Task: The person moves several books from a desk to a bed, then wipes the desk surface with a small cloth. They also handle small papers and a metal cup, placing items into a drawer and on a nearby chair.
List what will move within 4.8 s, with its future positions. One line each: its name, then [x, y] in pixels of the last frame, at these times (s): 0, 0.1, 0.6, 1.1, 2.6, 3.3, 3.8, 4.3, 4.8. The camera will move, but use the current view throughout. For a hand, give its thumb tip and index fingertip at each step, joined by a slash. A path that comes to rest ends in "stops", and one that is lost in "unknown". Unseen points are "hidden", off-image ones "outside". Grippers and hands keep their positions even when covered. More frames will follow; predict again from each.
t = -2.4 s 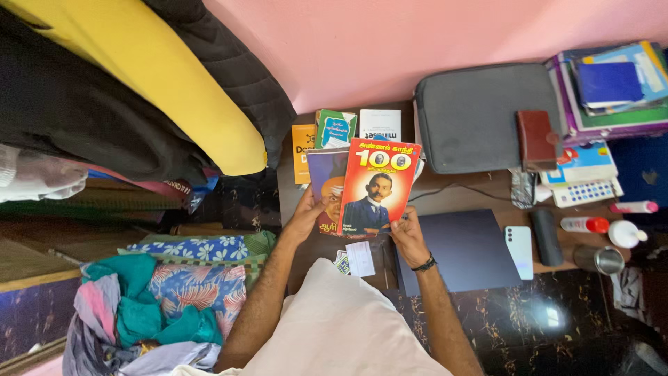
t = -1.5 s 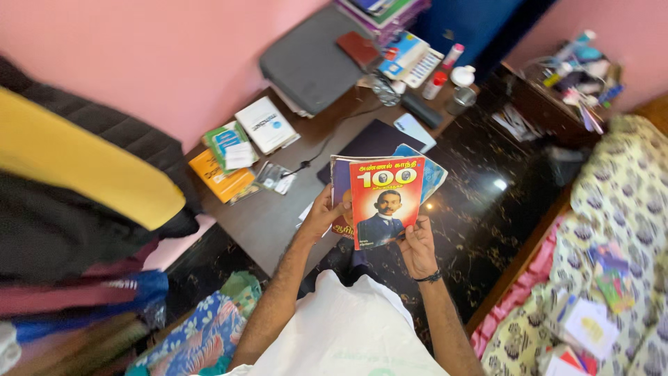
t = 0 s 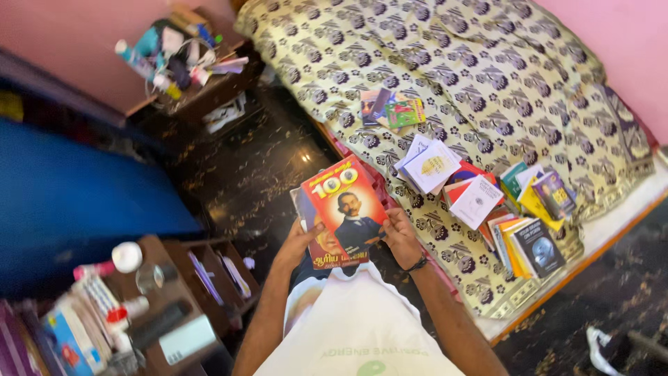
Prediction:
red Gandhi '100' book: [347, 205] [353, 179] [420, 114] [509, 66] [455, 55] [468, 56] [476, 39] [476, 39] hidden
purple book with orange portrait: [322, 236] [323, 202] [382, 111] [448, 87] [436, 52] [443, 48] [447, 32] [447, 32] hidden
left hand: [323, 225]/[323, 211] [325, 199]/[325, 186] [374, 116]/[379, 110] [422, 86]/[418, 88] [416, 70]/[413, 66] [411, 78]/[413, 61] [416, 91]/[423, 75] [452, 106]/[466, 96] [433, 207]/[450, 216]
right hand: [385, 220]/[383, 215] [389, 202]/[387, 196] [422, 171]/[424, 170] [483, 128]/[486, 123] [435, 101]/[439, 105] [428, 106]/[432, 104] [432, 116]/[436, 116] [429, 159]/[433, 163] [376, 214]/[380, 222]

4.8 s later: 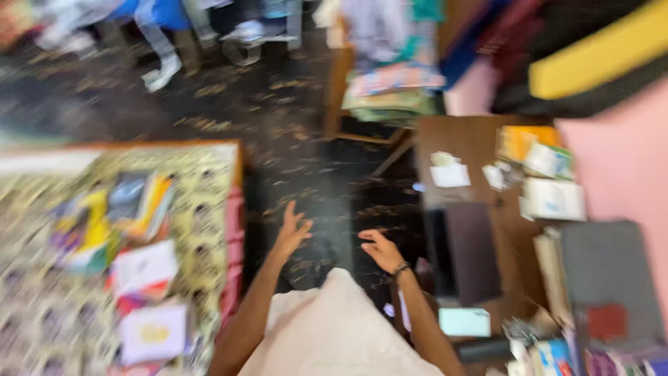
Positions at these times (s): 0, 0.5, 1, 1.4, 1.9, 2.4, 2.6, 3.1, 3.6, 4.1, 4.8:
bunch of green and orange books: [548, 162] [548, 162] [548, 162] [548, 162] [548, 162] [586, 179] [596, 176] [576, 164] [550, 159] [547, 166] [561, 161]
light green book with portrait: hidden hidden hidden hidden hidden hidden hidden hidden [654, 174] [627, 178] [631, 173]
folded white paper slip: hidden [595, 159] [595, 159] [595, 159] [595, 159] [665, 149] outside outside stops
left hand: [309, 223]/[291, 203] [349, 221]/[350, 197] [442, 106]/[440, 100] [505, 105]/[502, 109] [549, 100]/[543, 102] [614, 150]/[611, 141] [633, 158]/[638, 141] [615, 147]/[614, 139] [592, 144]/[589, 142] [595, 150]/[590, 147] [602, 141]/[607, 134]
right hand: [364, 246]/[361, 235] [441, 209]/[441, 201] [499, 161]/[501, 157] [540, 178]/[547, 180] [579, 172]/[590, 176] [591, 171]/[610, 165] [603, 171]/[615, 166] [624, 174]/[629, 182] [609, 175]/[641, 181] [607, 179]/[601, 185] [619, 169]/[614, 180]

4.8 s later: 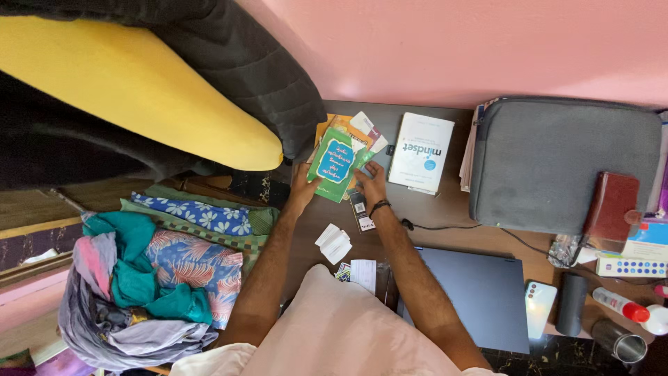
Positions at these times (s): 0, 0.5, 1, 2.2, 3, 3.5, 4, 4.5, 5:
bunch of green and orange books: [335, 164] [322, 185] [317, 216] [349, 374] outside outside outside outside outside
light green book with portrait: [365, 151] [359, 162] [379, 217] outside outside outside outside outside outside
left hand: [321, 177]/[314, 168] [305, 201]/[301, 192] [297, 235]/[299, 220] [341, 373]/[356, 357] outside outside outside outside outside
right hand: [357, 172]/[369, 164] [349, 177]/[349, 181] [371, 235]/[365, 228] outside outside outside outside outside outside

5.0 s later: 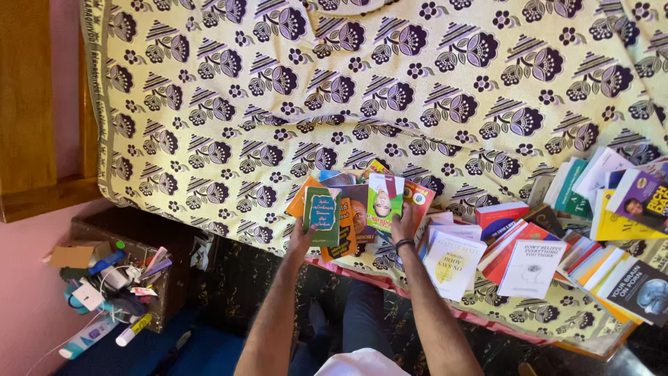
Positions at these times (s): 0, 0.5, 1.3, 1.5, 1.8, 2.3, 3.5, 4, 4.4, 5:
bunch of green and orange books: [322, 215] [332, 197] [333, 279] [333, 279] [333, 279] [333, 279] hidden hidden hidden hidden
light green book with portrait: [384, 201] [398, 189] [405, 280] [405, 280] [405, 280] [405, 280] hidden hidden hidden hidden
left hand: [316, 223]/[312, 218] [313, 211]/[308, 197] [290, 326]/[290, 295] outside/[357, 350] outside outside outside outside outside outside
right hand: [394, 212]/[402, 200] [374, 192]/[378, 180] outside outside outside outside outside outside outside outside

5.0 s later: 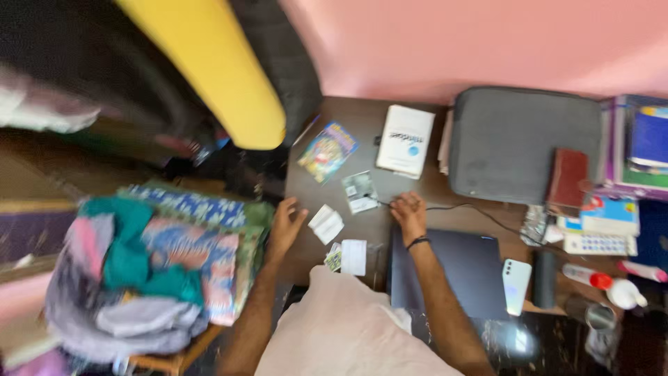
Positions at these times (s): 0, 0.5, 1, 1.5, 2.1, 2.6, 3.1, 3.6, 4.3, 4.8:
blue booklet with deity picture: [328, 151] [318, 157] [316, 160] [295, 162] [304, 144] [289, 147] [286, 149] [279, 153] [250, 119] [313, 133]
white 'mindset' book: [405, 140] [405, 140] [399, 144] [389, 128] [330, 182] [320, 181] [318, 180] [312, 180] [283, 152] [333, 180]
yellow-green book with purple globe: hidden hidden hidden [389, 61] [389, 61] [389, 61] [398, 80] [393, 90] [419, 115] [548, 202]
left hand: [306, 210]/[293, 196] [310, 159]/[297, 137] [306, 155]/[294, 140] [290, 155]/[280, 151] [295, 147]/[300, 138] [298, 161]/[290, 140] [295, 162]/[285, 141] [284, 165]/[258, 140] [253, 153]/[242, 132] [318, 169]/[309, 135]
right hand: [402, 201]/[411, 191] [395, 164]/[398, 166] [402, 155]/[400, 158] [395, 140]/[404, 145] [367, 162]/[367, 159] [376, 143]/[384, 135] [384, 138]/[412, 133] [403, 139]/[401, 137] [414, 166]/[412, 153] [437, 238]/[446, 221]

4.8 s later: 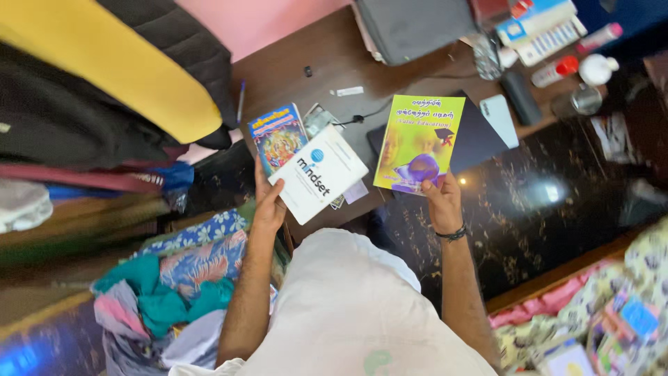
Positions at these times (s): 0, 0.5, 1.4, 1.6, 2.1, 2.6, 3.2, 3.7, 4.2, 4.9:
blue booklet with deity picture: [280, 141] [453, 178] outside outside outside outside outside outside outside outside
white 'mindset' book: [317, 174] [430, 222] [630, 342] outside outside outside outside outside outside outside
yellow-green book with purple globe: [420, 144] [563, 278] outside outside outside outside outside outside outside outside
left hand: [284, 181]/[261, 154] [418, 205]/[417, 165] [632, 323]/[634, 283] outside outside outside outside outside outside outside
right hand: [424, 184]/[425, 162] [475, 290]/[500, 271] outside outside outside outside outside outside outside [643, 369]/[619, 360]

